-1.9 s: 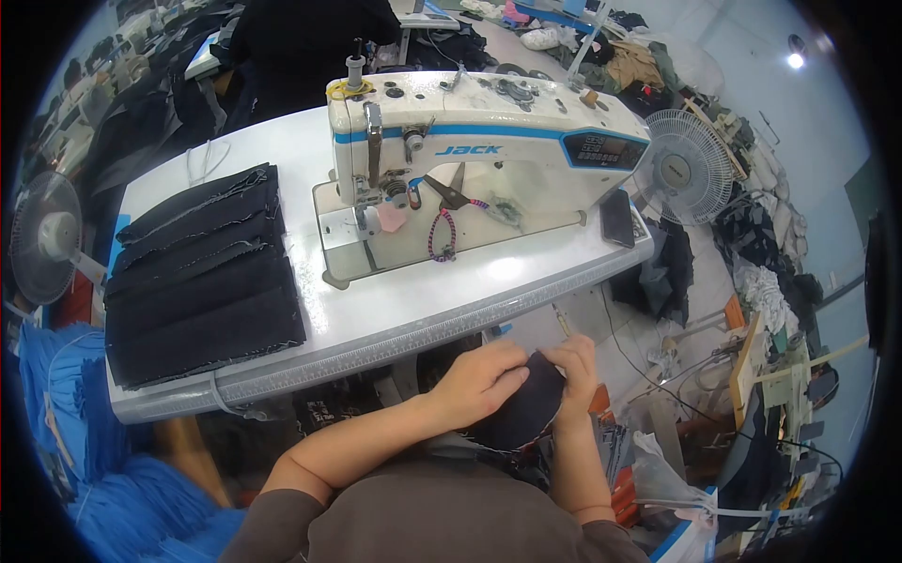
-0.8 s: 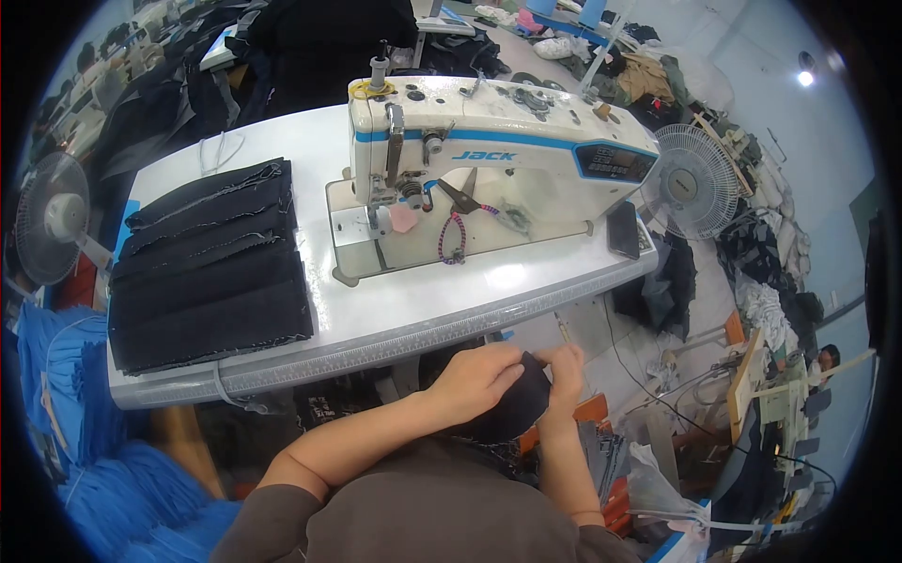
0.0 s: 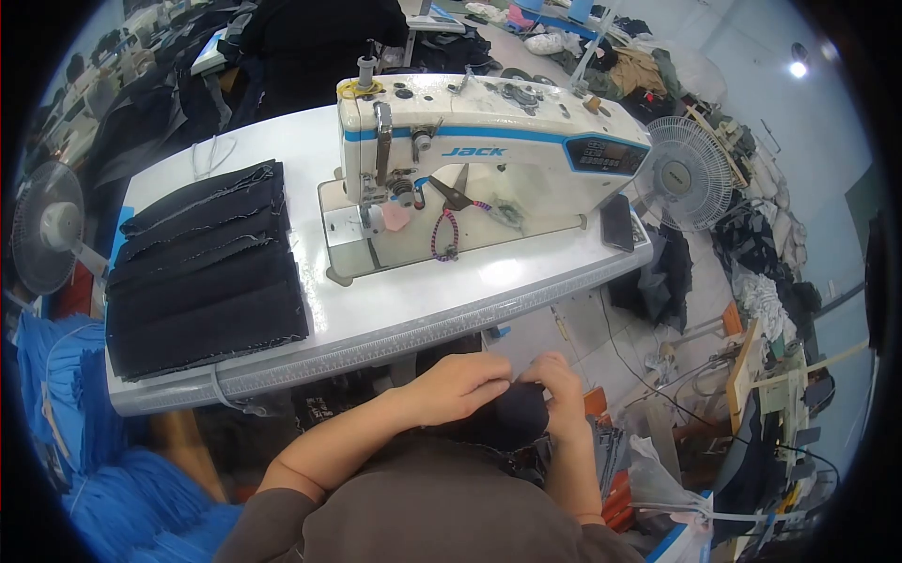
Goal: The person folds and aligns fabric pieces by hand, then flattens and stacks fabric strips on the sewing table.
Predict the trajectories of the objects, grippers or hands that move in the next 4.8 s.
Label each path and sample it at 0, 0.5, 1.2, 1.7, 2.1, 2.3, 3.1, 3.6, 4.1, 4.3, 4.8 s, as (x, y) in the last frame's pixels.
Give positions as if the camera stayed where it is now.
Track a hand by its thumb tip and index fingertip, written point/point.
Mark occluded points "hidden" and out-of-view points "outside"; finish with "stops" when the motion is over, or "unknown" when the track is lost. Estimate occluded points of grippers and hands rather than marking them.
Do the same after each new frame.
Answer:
dark denim fabric strip: (513, 412) (517, 407) (513, 390) (522, 412) (576, 396) (576, 384) (462, 285) (466, 289) (465, 280) (461, 284) (465, 291)
left hand: (509, 390)/(500, 383) (505, 395)/(500, 385) (505, 390)/(499, 383) (464, 399)/(490, 370) (464, 433)/(493, 404) (475, 419)/(491, 402) (398, 295)/(384, 251) (449, 357)/(458, 292) stops
right hand: (515, 397)/(525, 384) (536, 396)/(535, 375) (520, 395)/(520, 391) (603, 406)/(601, 396) (669, 372)/(662, 366) (679, 368)/(673, 358) (556, 249)/(566, 261) (555, 253)/(568, 263) (452, 319)/(460, 274) (437, 330)/(450, 278) (499, 298)/(514, 256)

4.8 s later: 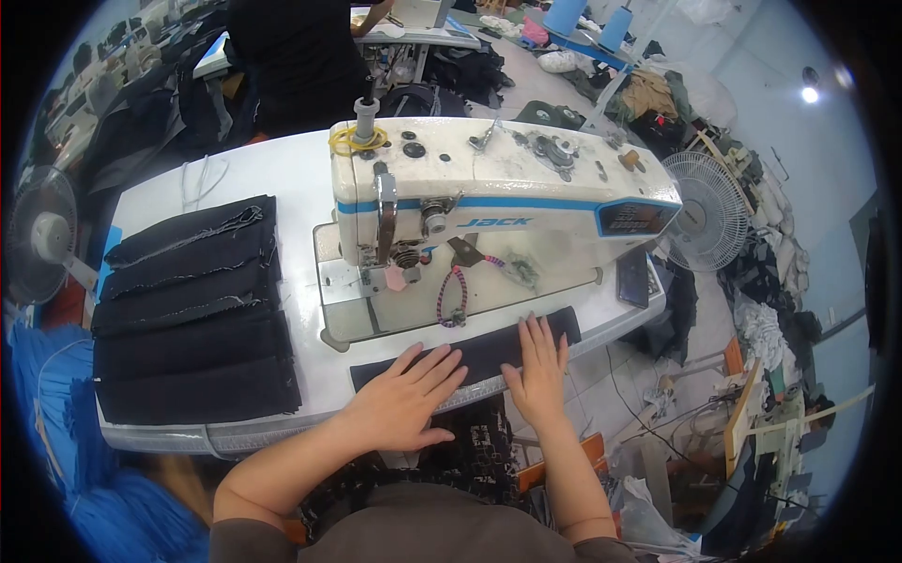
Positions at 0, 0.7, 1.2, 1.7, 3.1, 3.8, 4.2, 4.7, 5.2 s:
dark denim fabric strip: (471, 358) (466, 359) (469, 356) (467, 356) (186, 339) (197, 341) (205, 343) (194, 319) (194, 319)
right hand: (507, 366)/(526, 322) (530, 356)/(552, 316) (539, 352)/(562, 316) (441, 399)/(447, 351) (296, 350)/(281, 280) (255, 332)/(260, 280) (258, 353)/(247, 308) (579, 449)/(582, 428) (588, 503)/(589, 480)

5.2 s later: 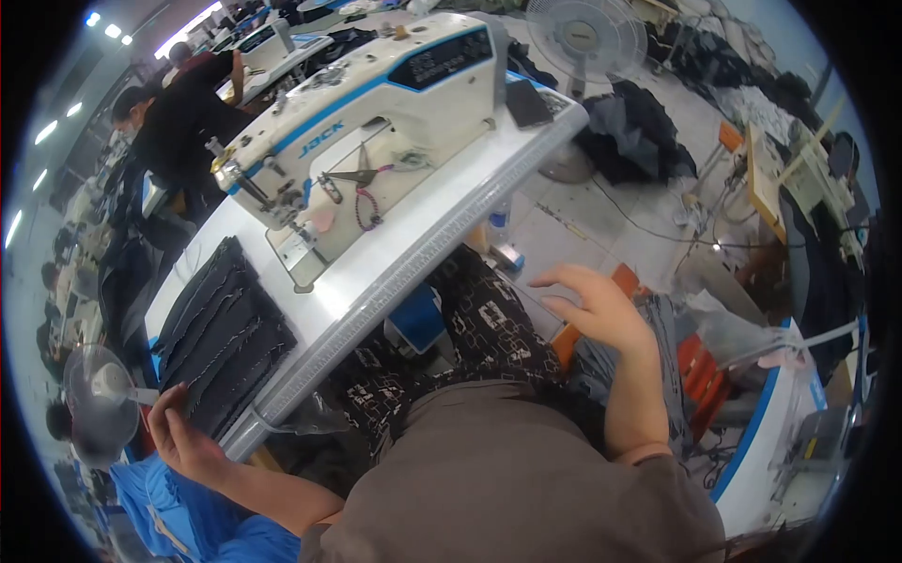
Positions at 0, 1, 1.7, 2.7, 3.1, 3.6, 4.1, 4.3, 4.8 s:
left hand: (168, 413)/(168, 396) (228, 402)/(228, 386) (225, 373)/(236, 362) (408, 466)/(405, 438) (446, 460)/(434, 409) (399, 464)/(395, 427) (342, 402)/(326, 396) (330, 415)/(318, 363) (342, 433)/(333, 385)
right hand: (553, 300)/(542, 278) (572, 314)/(565, 295) (544, 319)/(542, 302) (549, 326)/(543, 303) (495, 333)/(486, 314) (466, 332)/(461, 317) (456, 328)/(452, 314) (459, 323)/(455, 310) (497, 312)/(493, 300)

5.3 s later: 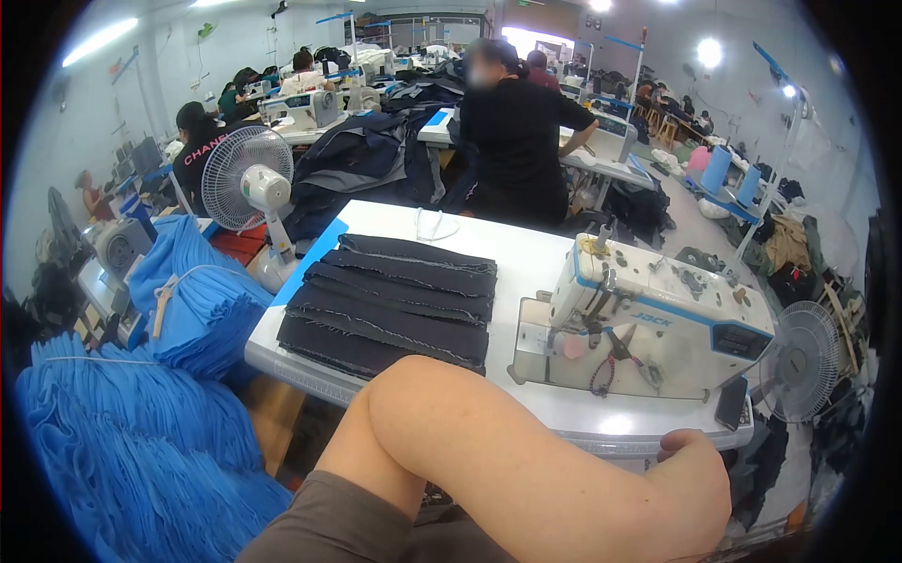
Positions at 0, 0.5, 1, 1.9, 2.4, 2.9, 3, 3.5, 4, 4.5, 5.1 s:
left hand: outside/(637, 539) (596, 552)/(590, 537) (475, 488)/(467, 494) unknown
right hand: (595, 535)/(594, 527) (599, 522)/(596, 516) (568, 494)/(564, 491) unknown

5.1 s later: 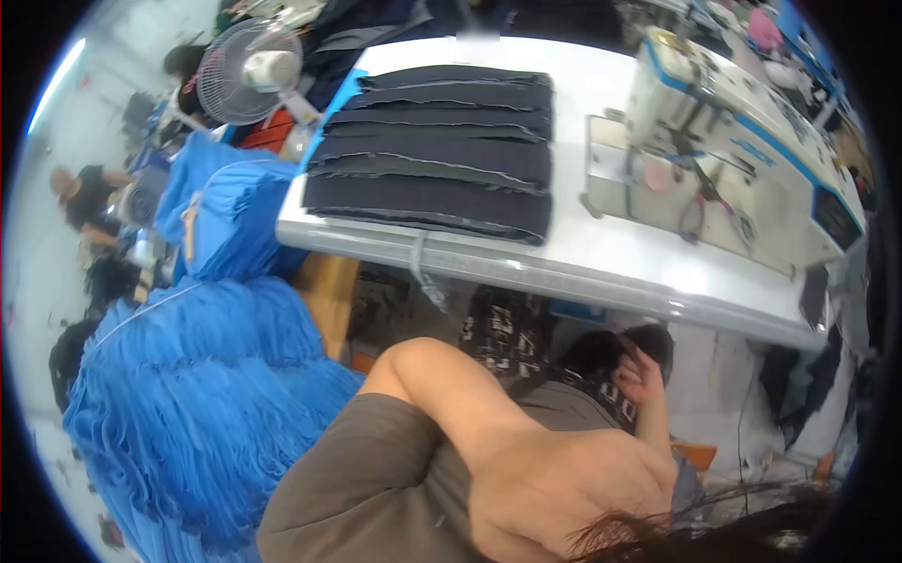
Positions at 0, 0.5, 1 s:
left hand: (581, 525)/(653, 541) (581, 547)/outside outside

